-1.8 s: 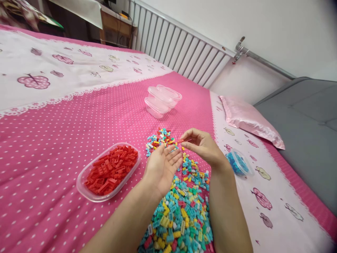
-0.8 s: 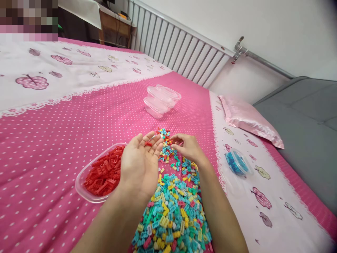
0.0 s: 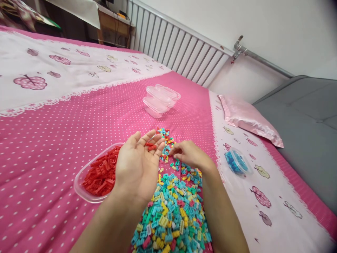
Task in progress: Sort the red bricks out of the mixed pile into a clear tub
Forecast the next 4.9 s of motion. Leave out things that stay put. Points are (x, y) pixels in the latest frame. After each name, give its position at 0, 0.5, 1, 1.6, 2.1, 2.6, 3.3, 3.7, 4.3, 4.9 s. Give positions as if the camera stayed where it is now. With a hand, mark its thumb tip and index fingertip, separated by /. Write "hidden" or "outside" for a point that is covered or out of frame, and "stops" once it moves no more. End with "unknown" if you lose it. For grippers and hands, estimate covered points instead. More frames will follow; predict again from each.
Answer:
handful of red bricks: (151, 147) (152, 147) (152, 147) (159, 153) (149, 146) (149, 147) (147, 147) (140, 144) stops
left hand: (141, 135)/(152, 129) (141, 134)/(153, 130) (142, 135)/(153, 130) (152, 141)/(161, 136) (139, 134)/(150, 128) (138, 134)/(150, 128) (136, 134)/(147, 128) (128, 131)/(137, 124) (128, 132)/(139, 125) (130, 132)/(140, 124)
right hand: (176, 156)/(170, 156) (172, 158)/(167, 151) (173, 158)/(169, 152) (176, 144)/(177, 135) (165, 158)/(165, 152) (173, 152)/(171, 149) (165, 151)/(161, 150) (164, 158)/(157, 155) (165, 155)/(162, 155) (164, 157)/(159, 157)

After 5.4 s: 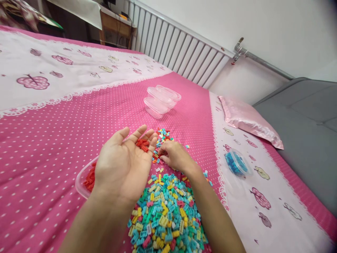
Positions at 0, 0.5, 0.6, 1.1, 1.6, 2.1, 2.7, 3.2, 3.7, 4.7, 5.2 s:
handful of red bricks: (143, 145) (143, 145) (143, 145) (142, 145) (143, 146) (159, 151) (153, 148) (159, 153) (161, 153) outside hidden
left hand: (131, 132)/(141, 125) (132, 132)/(141, 124) (132, 131)/(142, 124) (132, 133)/(140, 125) (134, 133)/(143, 127) (153, 142)/(159, 134) (145, 138)/(154, 131) (154, 141)/(161, 135) (155, 141)/(164, 137) outside (50, 157)/(96, 161)
right hand: (162, 156)/(159, 156) (162, 154)/(159, 154) (162, 155)/(158, 155) (163, 155)/(158, 155) (167, 146)/(165, 145) (180, 141)/(177, 136) (173, 155)/(171, 155) (179, 144)/(177, 142) (209, 175)/(207, 165) outside/(236, 250) outside/(235, 248)

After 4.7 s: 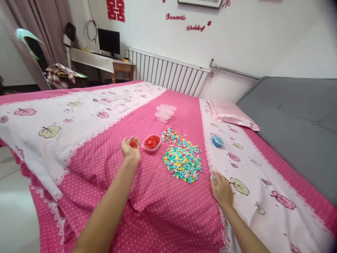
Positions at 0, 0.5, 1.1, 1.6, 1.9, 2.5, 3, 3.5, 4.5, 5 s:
clear tub of red bricks: (152, 143) (152, 143) (153, 141) (153, 139) (154, 141) (160, 153) (159, 153) (159, 156) (161, 159) (161, 162)
clear plastic lid: hidden hidden hidden hidden hidden hidden (213, 160) (182, 146) (179, 146) (164, 154)
left hand: (126, 139)/(133, 137) (144, 130)/(153, 132) (157, 148)/(146, 136) (159, 145)/(147, 134) (160, 145)/(148, 135) (166, 163)/(154, 146) (166, 158)/(157, 148) (154, 151)/(154, 148) (158, 158)/(157, 161) (152, 154)/(153, 159)
right hand: (212, 178)/(213, 172) (213, 177)/(213, 171) (214, 176)/(214, 175) (204, 161)/(203, 158) (211, 154)/(211, 151) (214, 160)/(215, 153) (221, 163)/(226, 160) (188, 156)/(188, 156) (183, 158)/(185, 150) (173, 165)/(168, 158)

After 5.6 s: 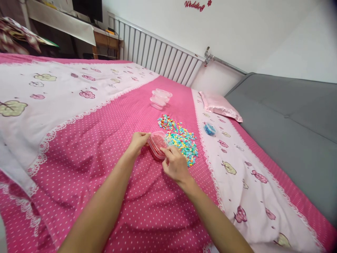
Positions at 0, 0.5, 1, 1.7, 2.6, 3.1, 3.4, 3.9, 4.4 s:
clear tub of red bricks: (158, 148) (159, 147) (156, 144) (157, 151) (158, 152) (159, 151) (162, 154) (162, 154) (169, 152)
clear plastic lid: (160, 142) (160, 142) (157, 141) (157, 147) (158, 150) (159, 148) (163, 151) (163, 151) (169, 149)
left hand: (154, 133)/(151, 139) (153, 137)/(151, 140) (153, 136)/(150, 140) (152, 149)/(148, 150) (153, 146)/(149, 147) (154, 145)/(151, 146) (154, 147)/(150, 147) (154, 147)/(150, 146) (159, 142)/(157, 142)
right hand: (167, 159)/(160, 148) (164, 149)/(162, 144) (148, 147)/(162, 137) (156, 163)/(157, 141) (154, 157)/(162, 142) (158, 154)/(167, 141) (180, 152)/(178, 155) (171, 158)/(170, 161) (177, 151)/(174, 148)

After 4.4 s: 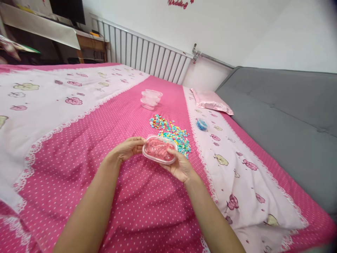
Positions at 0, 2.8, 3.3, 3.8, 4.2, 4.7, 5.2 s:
clear tub of red bricks: (160, 152) (213, 125) stops
clear plastic lid: (160, 150) (213, 123) stops
right hand: (167, 150)/(164, 148) (218, 121)/(216, 123) (197, 112)/(195, 115) (183, 120)/(184, 119) (174, 112)/(176, 111) (147, 98)/(155, 95) (146, 99)/(153, 96)

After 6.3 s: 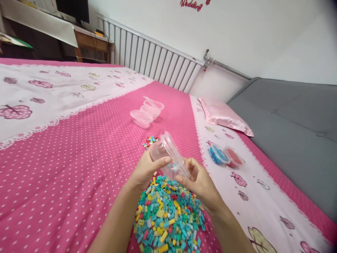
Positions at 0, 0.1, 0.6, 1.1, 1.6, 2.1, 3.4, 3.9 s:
empty clear tub: (167, 158) (175, 165) (183, 169) (168, 154) (195, 153) (198, 153) stops
clear plastic lid: (176, 155) (183, 161) (202, 153) (212, 160) hidden hidden hidden hidden
left hand: (172, 157)/(169, 143) (179, 163)/(177, 150) (182, 164)/(181, 152) (167, 148)/(167, 143) (182, 161)/(174, 148) (169, 155)/(158, 150) (151, 201)/(150, 171) (168, 196)/(167, 169)
right hand: (177, 178)/(188, 171) (183, 184)/(192, 172) (216, 161)/(201, 156) (210, 154)/(212, 150) (207, 161)/(200, 157) (207, 154)/(205, 156) (203, 215)/(192, 174) (187, 202)/(178, 171)

